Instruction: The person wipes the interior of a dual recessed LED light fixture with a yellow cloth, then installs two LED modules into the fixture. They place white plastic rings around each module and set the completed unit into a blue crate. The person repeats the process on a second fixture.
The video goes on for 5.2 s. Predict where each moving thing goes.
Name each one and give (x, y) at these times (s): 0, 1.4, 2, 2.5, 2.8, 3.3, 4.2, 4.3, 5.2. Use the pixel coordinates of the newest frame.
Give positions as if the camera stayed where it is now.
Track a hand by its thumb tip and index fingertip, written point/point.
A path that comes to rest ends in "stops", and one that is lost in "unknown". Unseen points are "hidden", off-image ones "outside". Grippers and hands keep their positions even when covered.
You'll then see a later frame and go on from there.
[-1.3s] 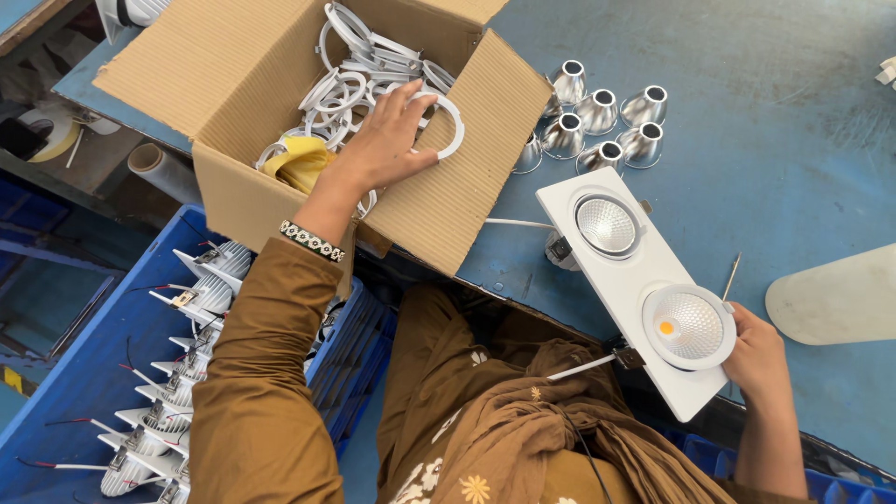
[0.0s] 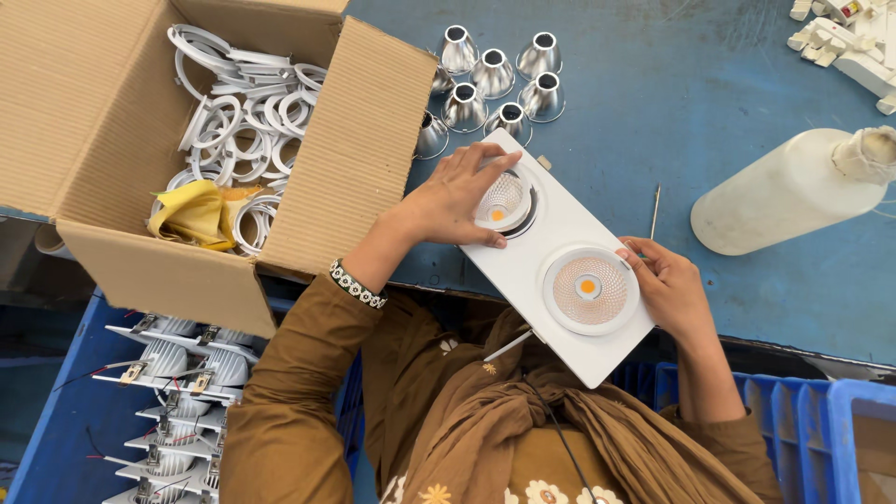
white dual LED fixture with reflectors: (543, 255) (532, 249) (530, 248) (531, 248) (530, 250) (523, 246) (548, 248) (546, 247) (532, 244)
white plastic ring: (500, 200) (495, 192) (495, 189) (495, 190) (493, 201) (479, 187) (490, 231) (489, 230) (478, 228)
left hand: (502, 251)/(517, 151) (526, 246)/(520, 156) (530, 236)/(529, 159) (529, 240)/(527, 162) (563, 180)/(531, 115) (560, 184)/(523, 118) (459, 200)/(453, 189) (457, 201)/(453, 189) (444, 204)/(443, 196)
right hand: (621, 249)/(616, 242) (616, 246)/(610, 239) (613, 246)/(607, 238) (611, 245)/(605, 235) (612, 245)/(604, 236) (608, 247)/(604, 236) (614, 235)/(627, 205) (613, 238)/(625, 210) (592, 270)/(587, 206)

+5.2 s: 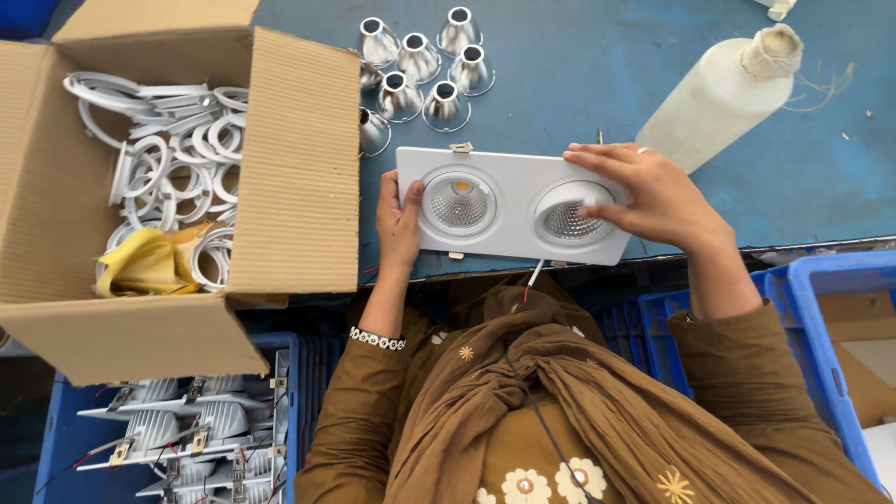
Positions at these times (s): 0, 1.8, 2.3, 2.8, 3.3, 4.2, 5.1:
white dual LED fixture with reflectors: (514, 204) outside outside (869, 397) (873, 409) stops
white plastic ring: (458, 200) outside (874, 410) (804, 405) (795, 399) (795, 399) hidden
left hand: (419, 180)/(416, 174) (519, 209)/(524, 207) (516, 225)/(520, 220) (485, 217)/(485, 212) (514, 215)/(512, 212) (534, 213)/(535, 210) (542, 241)/(544, 234)
right hand: (578, 215)/(563, 151) outside outside outside/(887, 424) outside outside unknown

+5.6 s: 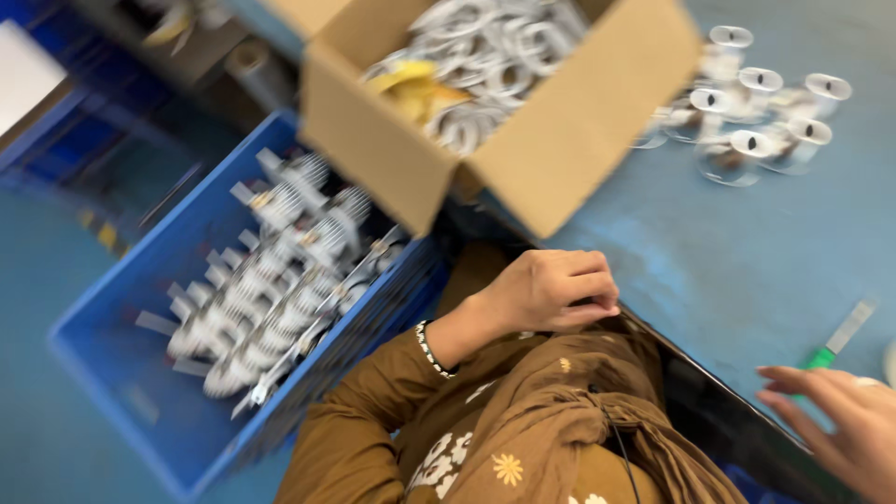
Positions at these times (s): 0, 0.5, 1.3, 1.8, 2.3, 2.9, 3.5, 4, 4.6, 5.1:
white dual LED fixture without reflectors: (297, 221) (297, 221) (296, 187) (225, 205) (277, 84) (746, 233) (720, 241) (715, 243) (744, 210) (744, 210)
yellow cloth: (413, 91) (413, 91) (413, 91) (413, 91) (413, 91) (413, 91) (413, 91) (425, 87) (559, 24) (652, 137)
left hand: (609, 313)/(596, 303) (443, 332)/(443, 322) (328, 204)/(314, 210) (275, 242)/(250, 236) (286, 182)/(257, 134) (653, 196)/(660, 196) (566, 70)/(585, 56) (412, 71)/(419, 41) (527, 40)/(523, 36) (657, 115)/(674, 100)
right hand: (762, 398)/(764, 371) (555, 300)/(559, 283) (526, 242)/(539, 254) (520, 237)/(536, 249) (657, 214)/(631, 225) (856, 311)/(848, 278) (830, 307)/(836, 287) (840, 331)/(847, 303) (770, 288)/(834, 267) (669, 265)/(713, 187)

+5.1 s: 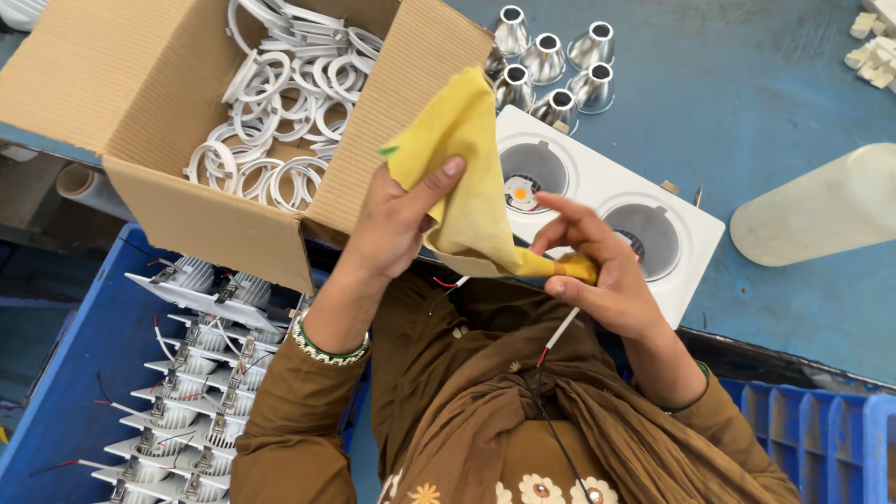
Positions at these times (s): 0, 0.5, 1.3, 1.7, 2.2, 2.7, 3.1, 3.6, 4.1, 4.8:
white dual LED fixture without reflectors: (595, 217) (595, 217) (595, 217) (595, 217) (595, 217) (595, 217) (595, 217) (595, 217) (595, 217) (614, 198)
yellow cloth: (465, 175) (513, 232) (536, 302) (523, 282) (541, 272) (556, 276) (547, 285) (536, 289) (465, 281) (618, 238)
white plastic bottle: (819, 206) (819, 206) (819, 206) (819, 206) (822, 186) (748, 141) (727, 126) (759, 111) (808, 143) (835, 132)
left hand: (454, 160)/(467, 136) (407, 170)/(388, 138) (517, 237)/(540, 235) (524, 241)/(516, 215) (544, 255)/(550, 207) (563, 260)/(575, 217) (554, 260)/(567, 216) (540, 268)/(555, 220) (467, 258)/(478, 219) (654, 298)/(630, 238)
right hand: (536, 285)/(539, 199) (559, 249)/(549, 255) (549, 267)/(559, 260) (566, 268)/(573, 259) (779, 178)/outside (687, 173)/(799, 110) (667, 169)/(678, 148) (684, 175)/(827, 83) (761, 145)/(884, 137) (686, 229)/(667, 212)

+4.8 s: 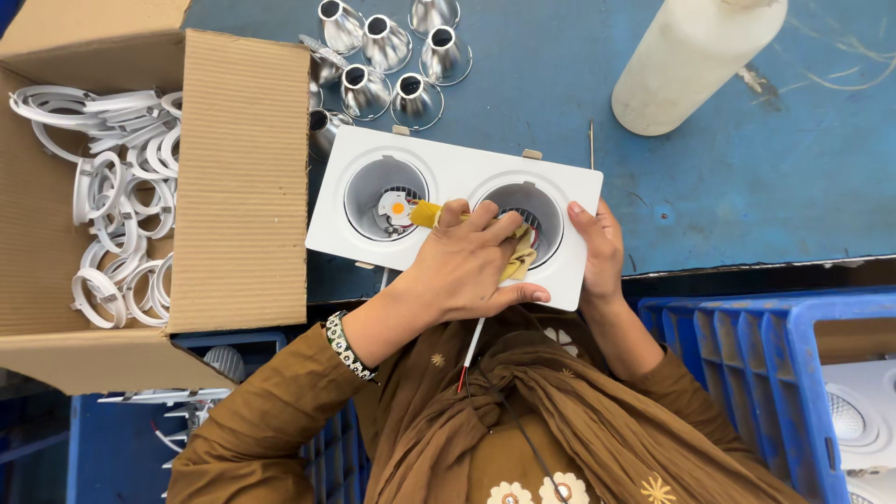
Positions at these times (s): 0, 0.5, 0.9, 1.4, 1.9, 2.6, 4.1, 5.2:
yellow cloth: (497, 241) (504, 236) (502, 233) (396, 273) (480, 278) (453, 250) (471, 238) (454, 232)
left hand: (544, 299)/(518, 233) (548, 286)/(511, 234) (534, 269)/(505, 228) (364, 221)/(392, 213) (506, 235)/(515, 224) (487, 245)/(484, 239) (510, 237)/(514, 240) (486, 229)/(479, 237)

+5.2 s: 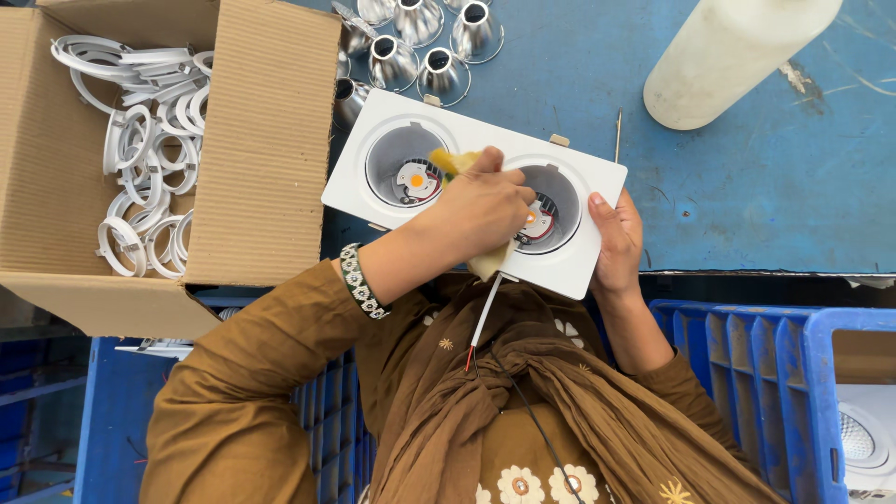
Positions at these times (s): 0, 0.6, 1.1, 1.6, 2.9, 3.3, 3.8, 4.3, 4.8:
yellow cloth: (476, 217) (496, 234) (496, 207) (483, 205) (472, 235) (469, 197) (474, 182) (467, 216) (467, 219)
left hand: (509, 216)/(501, 223) (519, 199)/(541, 189) (500, 166)/(533, 156) (486, 166)/(521, 156) (521, 228)/(521, 235) (512, 227)/(506, 232) (513, 223)/(502, 231) (512, 227)/(512, 237) (517, 228)/(510, 234)
right hand: (598, 195)/(582, 174) (646, 203)/(606, 209) (588, 363)/(573, 339) (605, 379)/(580, 375) (580, 226)/(560, 209) stops

